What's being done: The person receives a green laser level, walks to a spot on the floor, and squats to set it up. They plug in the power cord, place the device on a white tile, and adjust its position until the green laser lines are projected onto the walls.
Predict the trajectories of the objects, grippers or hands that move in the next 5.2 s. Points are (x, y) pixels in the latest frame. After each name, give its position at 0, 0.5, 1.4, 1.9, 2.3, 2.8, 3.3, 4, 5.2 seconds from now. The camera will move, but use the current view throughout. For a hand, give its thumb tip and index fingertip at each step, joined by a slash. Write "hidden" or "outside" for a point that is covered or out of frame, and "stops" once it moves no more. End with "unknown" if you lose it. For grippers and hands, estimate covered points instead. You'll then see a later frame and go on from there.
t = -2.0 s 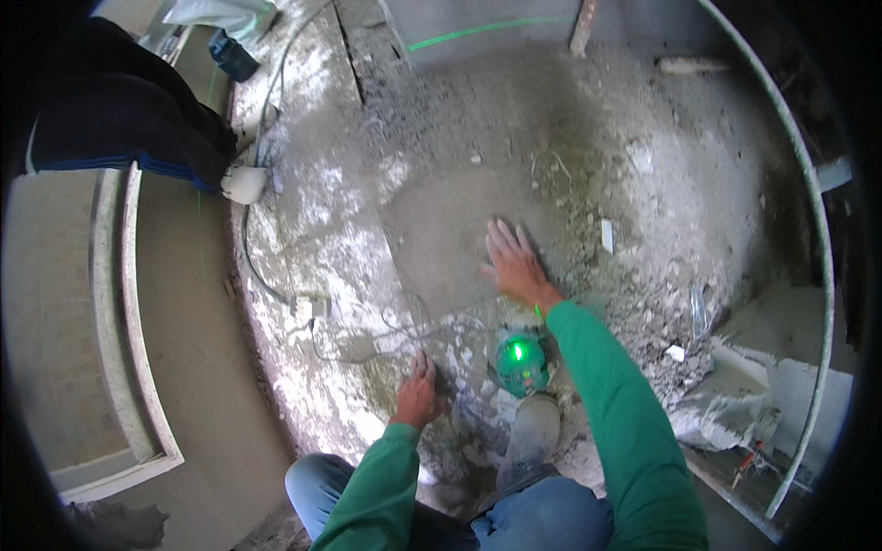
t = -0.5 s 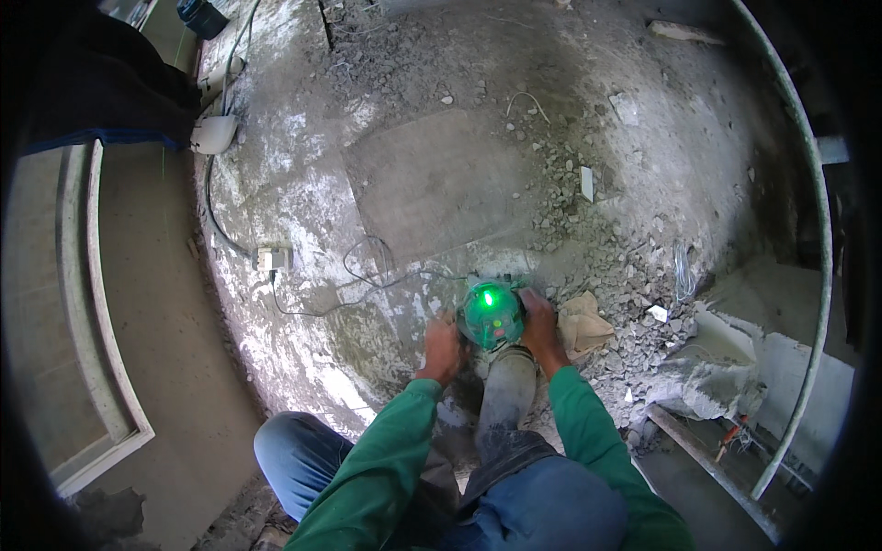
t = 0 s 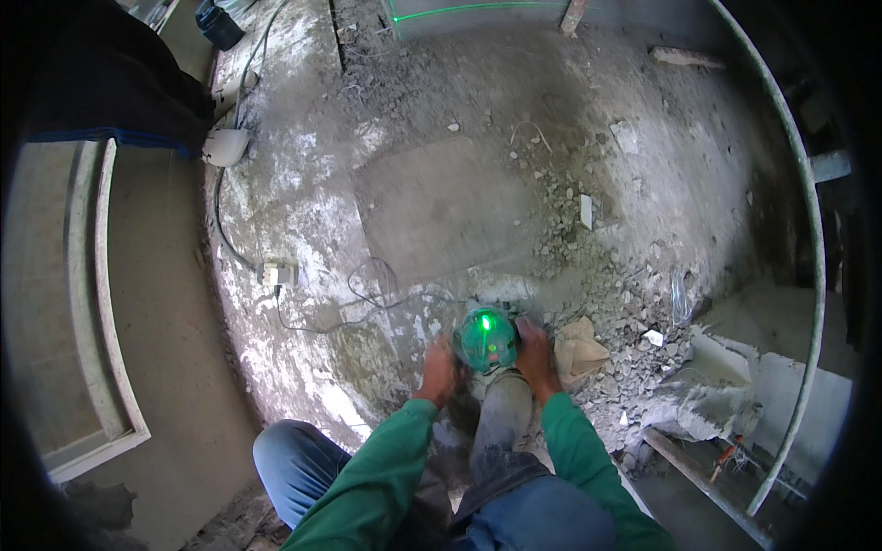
green laser level: (487, 339) (488, 339) (467, 317) (467, 294) (468, 295) (469, 291) (476, 310) (477, 317) (483, 313)
left hand: (464, 360)/(462, 340) (479, 357)/(461, 338) (477, 334)/(460, 315) (454, 324)/(456, 301) (455, 327)/(452, 306) (452, 323)/(456, 306) (463, 331)/(458, 316) (472, 334)/(456, 312) (498, 350)/(451, 265)
right hand: (515, 335)/(515, 326) (515, 335)/(513, 318) (509, 313)/(507, 302) (503, 297)/(504, 289) (506, 297)/(504, 282) (507, 297)/(495, 278) (508, 308)/(502, 295) (510, 312)/(504, 298) (512, 372)/(512, 362)

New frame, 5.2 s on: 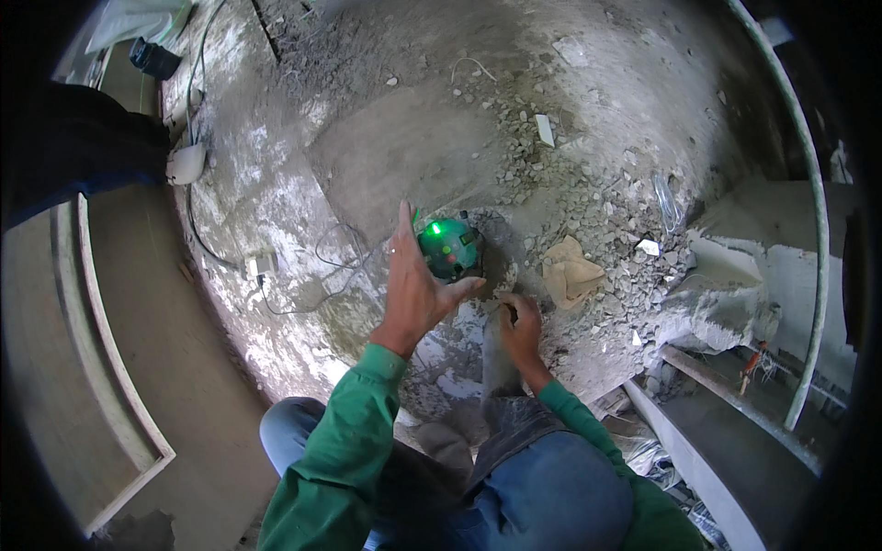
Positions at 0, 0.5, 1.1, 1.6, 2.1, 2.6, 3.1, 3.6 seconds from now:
green laser level: (449, 247) (448, 242) (319, 292) (305, 309) (304, 314) (308, 312) (328, 291) (357, 279)
left hand: (476, 283)/(403, 205) (467, 269)/(429, 218) (349, 315)/(298, 268) (326, 330)/(277, 290) (326, 335)/(275, 289) (331, 334)/(280, 293) (348, 314)/(302, 273) (385, 303)/(335, 250)
right hand: (506, 309)/(503, 299) (502, 305)/(501, 296) (393, 342)/(385, 298) (525, 183)/(532, 163) (424, 270)/(428, 237) (504, 192)/(524, 158) (440, 294)/(439, 253) (416, 334)/(400, 316)

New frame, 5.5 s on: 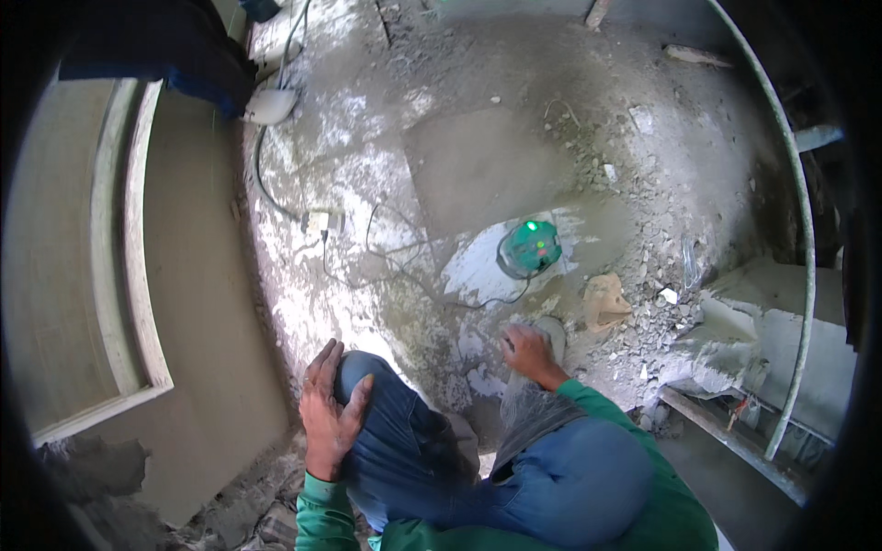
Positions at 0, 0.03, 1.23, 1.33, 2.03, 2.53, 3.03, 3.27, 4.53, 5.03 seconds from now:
green laser level: (531, 247) (531, 247) (531, 247) (531, 247) (519, 236) (513, 231) (513, 228) (530, 241) (530, 241) (521, 241)
left hand: (368, 384)/(337, 348) (369, 388)/(337, 351) (354, 342)/(357, 321) (348, 330)/(357, 315) (349, 254)/(345, 247) (333, 256)/(332, 247) (335, 257)/(328, 247) (397, 282)/(389, 264) (479, 317)/(482, 287) (475, 312)/(477, 286)
right hand: (504, 344)/(508, 340) (504, 343)/(508, 338) (485, 338)/(488, 333) (483, 330)/(485, 323) (548, 241)/(516, 232) (547, 237)/(508, 225) (546, 240)/(501, 235) (539, 255)/(532, 257) (546, 282)/(545, 277) (533, 264)/(522, 268)

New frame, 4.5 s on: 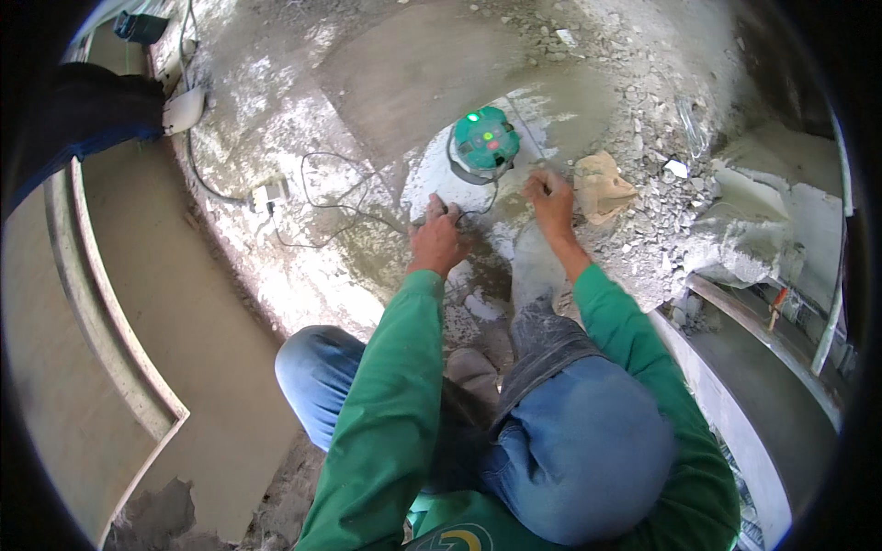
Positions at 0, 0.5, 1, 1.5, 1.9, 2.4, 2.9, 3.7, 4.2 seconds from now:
right hand: (527, 182)/(526, 177) (505, 166)/(495, 174) (503, 163)/(489, 176) (525, 172)/(533, 147) (498, 176)/(499, 132) (493, 176)/(504, 129) (479, 184)/(479, 142) stops

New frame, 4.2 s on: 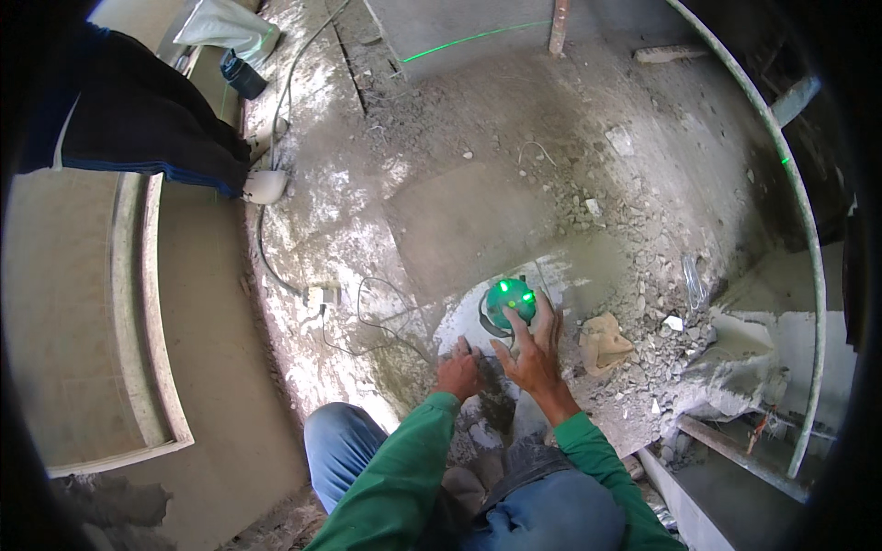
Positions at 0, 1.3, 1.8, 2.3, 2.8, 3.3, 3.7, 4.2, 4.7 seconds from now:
left hand: (478, 377)/(475, 350) (480, 378)/(475, 347) (474, 375)/(474, 349) (465, 377)/(465, 346) (463, 386)/(464, 357) (466, 388)/(469, 353) (472, 389)/(472, 351) stops
right hand: (497, 341)/(508, 308) (497, 341)/(509, 307) (522, 331)/(537, 302) (534, 306)/(544, 290) (557, 256)/(526, 274) (538, 243)/(530, 280) (537, 268)/(542, 254) (512, 335)/(514, 304) (506, 337)/(507, 308)

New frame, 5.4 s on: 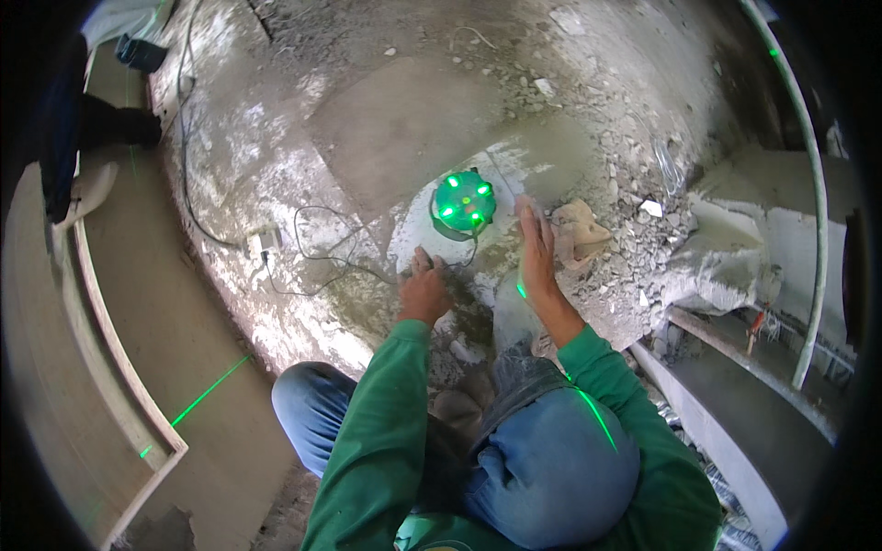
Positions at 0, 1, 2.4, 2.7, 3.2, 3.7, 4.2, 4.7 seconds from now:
left hand: (443, 295)/(435, 258) (439, 295)/(437, 258) (435, 268)/(419, 242) (408, 242)/(397, 221) (461, 180)/(438, 162) (428, 254)/(421, 244) (476, 276)/(458, 254) (479, 275)/(452, 242)
right hand: (521, 211)/(514, 199) (515, 207)/(504, 191) (504, 188)/(501, 164) (490, 257)/(492, 232) (471, 239)/(482, 211) (484, 166)/(476, 152) (491, 189)/(476, 170) (511, 197)/(501, 170)

